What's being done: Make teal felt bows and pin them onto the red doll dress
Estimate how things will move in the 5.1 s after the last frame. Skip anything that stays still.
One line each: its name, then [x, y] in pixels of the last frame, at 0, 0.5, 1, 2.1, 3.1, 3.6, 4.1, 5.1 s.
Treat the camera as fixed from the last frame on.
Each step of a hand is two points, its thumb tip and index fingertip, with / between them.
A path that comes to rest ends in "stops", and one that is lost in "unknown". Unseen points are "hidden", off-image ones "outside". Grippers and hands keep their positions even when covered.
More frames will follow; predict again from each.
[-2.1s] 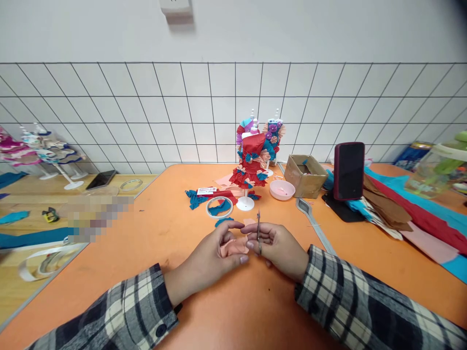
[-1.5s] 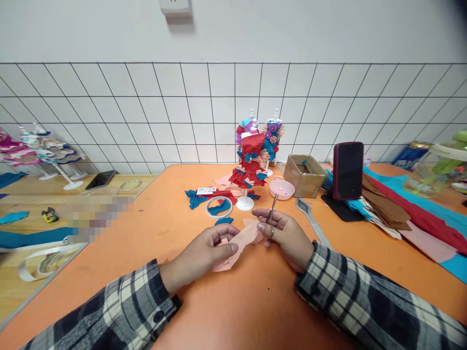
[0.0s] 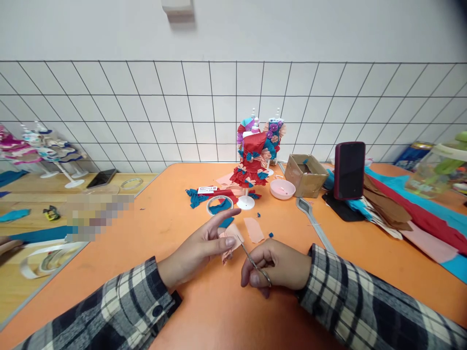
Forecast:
small metal scissors: [252, 262] [251, 267] [252, 267] [251, 263] [264, 242] [263, 232] [271, 218] [229, 208]
pink felt piece: [231, 240] [230, 251] [229, 251] [234, 260] [234, 254] [234, 249] [208, 222] [211, 222]
left hand: [237, 240]/[242, 221] [242, 249]/[234, 256] [242, 249]/[238, 254] [245, 254]/[236, 269] [246, 249]/[238, 268] [240, 231]/[245, 238] [203, 229]/[218, 205] [219, 234]/[222, 230]
right hand: [247, 285]/[242, 289] [255, 296]/[237, 301] [253, 289]/[244, 297] [255, 288]/[240, 297] [259, 262]/[252, 268] [247, 239]/[257, 238] [264, 222]/[262, 220] [230, 213]/[228, 214]

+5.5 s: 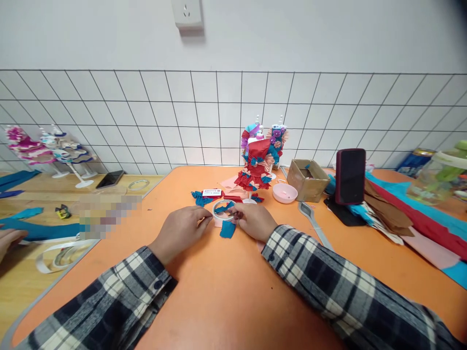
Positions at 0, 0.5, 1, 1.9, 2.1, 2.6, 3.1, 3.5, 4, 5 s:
small metal scissors: [235, 213] [264, 217] [262, 228] [257, 242] [256, 241] [251, 235] [253, 236] stops
tiny dark teal felt scrap: [262, 217] [262, 217] [262, 217] [262, 217] [264, 218] [308, 168] hidden hidden hidden hidden
left hand: [209, 218]/[211, 221] [235, 261]/[247, 250] [264, 230]/[255, 244] [262, 247]/[255, 265] [260, 245]/[254, 264] [258, 236]/[251, 257] stops
right hand: [234, 220]/[230, 216] [267, 227]/[263, 224] [264, 236]/[254, 207] [268, 221]/[264, 225] [265, 218]/[261, 221] [319, 172]/[309, 166] unknown

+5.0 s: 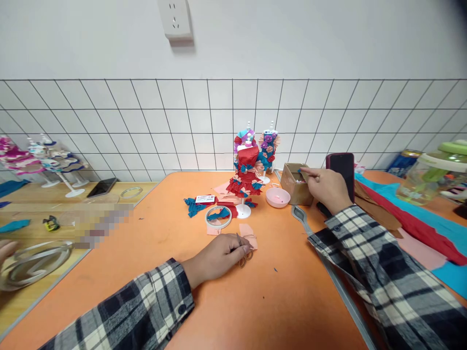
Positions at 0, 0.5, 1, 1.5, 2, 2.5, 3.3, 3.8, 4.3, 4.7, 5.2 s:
small metal scissors: [243, 249] [232, 228] [258, 212] [246, 226] [249, 230] stops
pink felt strip: [252, 242] [252, 242] [252, 242] [252, 242] [252, 242] [246, 244] [254, 260] [248, 257] [247, 265] [241, 268] [238, 263]
teal felt piece: hidden [228, 249] [214, 240] [217, 243] [220, 245] [223, 248] [225, 245] [231, 237] [233, 234] stops
left hand: [251, 247]/[246, 267] [241, 226]/[233, 244] [234, 239]/[237, 237] [238, 266]/[250, 248] [223, 249]/[228, 254] [224, 242]/[226, 245] [223, 238]/[230, 218] [227, 235]/[232, 229] [240, 280]/[245, 270] [233, 263]/[239, 257] [230, 256]/[238, 252]
right hand: [311, 176]/[302, 170] [240, 239]/[235, 233] [260, 221]/[261, 217] [255, 229]/[250, 229] [261, 231]/[255, 223] [245, 240]/[246, 247] [258, 237]/[253, 237] [252, 255]/[241, 242] [254, 265]/[243, 241] [252, 278]/[241, 274] [250, 276]/[246, 276]

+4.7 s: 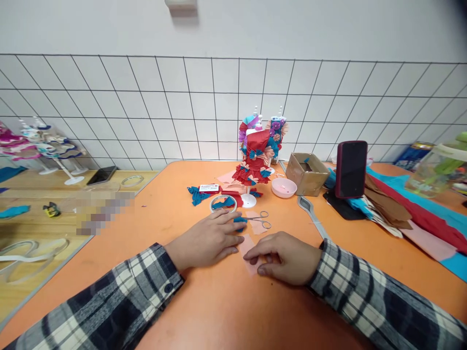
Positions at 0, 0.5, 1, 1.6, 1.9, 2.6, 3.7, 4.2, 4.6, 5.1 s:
pink felt strip: [250, 255] [246, 251] [251, 241] [259, 237] [257, 243] [256, 252] [255, 248] [256, 252] stops
left hand: [239, 251]/[245, 245] [237, 243]/[244, 240] [248, 261]/[252, 264] [248, 257]/[251, 261] [249, 256]/[253, 259] [255, 261]/[251, 258] [253, 257]/[251, 259] [250, 255]/[250, 257] stops
right hand: [259, 265]/[248, 261] [257, 263]/[252, 263] [256, 262]/[253, 267] [258, 257]/[254, 261] [259, 257]/[256, 261] [257, 253]/[255, 249] [258, 253]/[259, 260] [257, 254]/[256, 259] stops

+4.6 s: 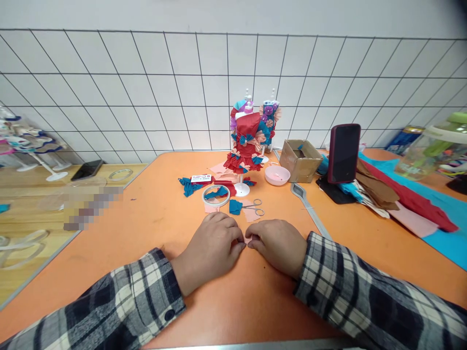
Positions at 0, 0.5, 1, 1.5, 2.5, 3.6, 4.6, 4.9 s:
pink felt strip: [246, 240] [246, 241] [245, 241] [247, 246] [240, 242] [232, 246] [237, 253] [237, 244]
teal felt piece: [236, 207] [236, 207] [236, 207] [233, 210] [236, 220] [243, 227] [238, 221] [236, 220]
left hand: [243, 242]/[242, 245] [242, 242]/[243, 245] [244, 244]/[245, 245] [241, 244]/[246, 248] [234, 241]/[233, 248] [226, 243]/[231, 250] [230, 247]/[236, 252] [230, 243]/[235, 249]
right hand: [250, 241]/[249, 243] [251, 241]/[250, 243] [248, 241]/[250, 246] [238, 204]/[232, 204] [244, 217]/[240, 217] [253, 226]/[247, 230] [249, 232]/[243, 236] [247, 225]/[239, 226]

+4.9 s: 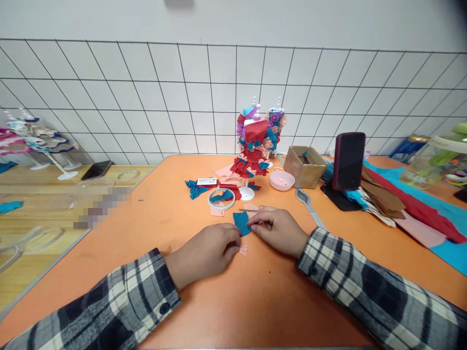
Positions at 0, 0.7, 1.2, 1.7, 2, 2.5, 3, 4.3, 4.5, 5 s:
teal felt piece: [242, 223] [241, 226] [241, 228] [240, 228] [239, 229] [239, 231] [240, 234] [241, 236] stops
left hand: [236, 246]/[241, 252] [240, 242]/[243, 248] [241, 242]/[239, 248] [238, 241]/[240, 249] [239, 241]/[240, 247] [239, 242]/[240, 247] [239, 240]/[241, 246] stops
right hand: [252, 229]/[245, 229] [247, 237]/[242, 232] [246, 241]/[242, 237] [245, 241]/[245, 244] [246, 241]/[245, 245] [245, 242]/[244, 239] [246, 240]/[245, 243] [245, 240]/[243, 243] [246, 240]/[244, 240] [246, 240]/[245, 235]

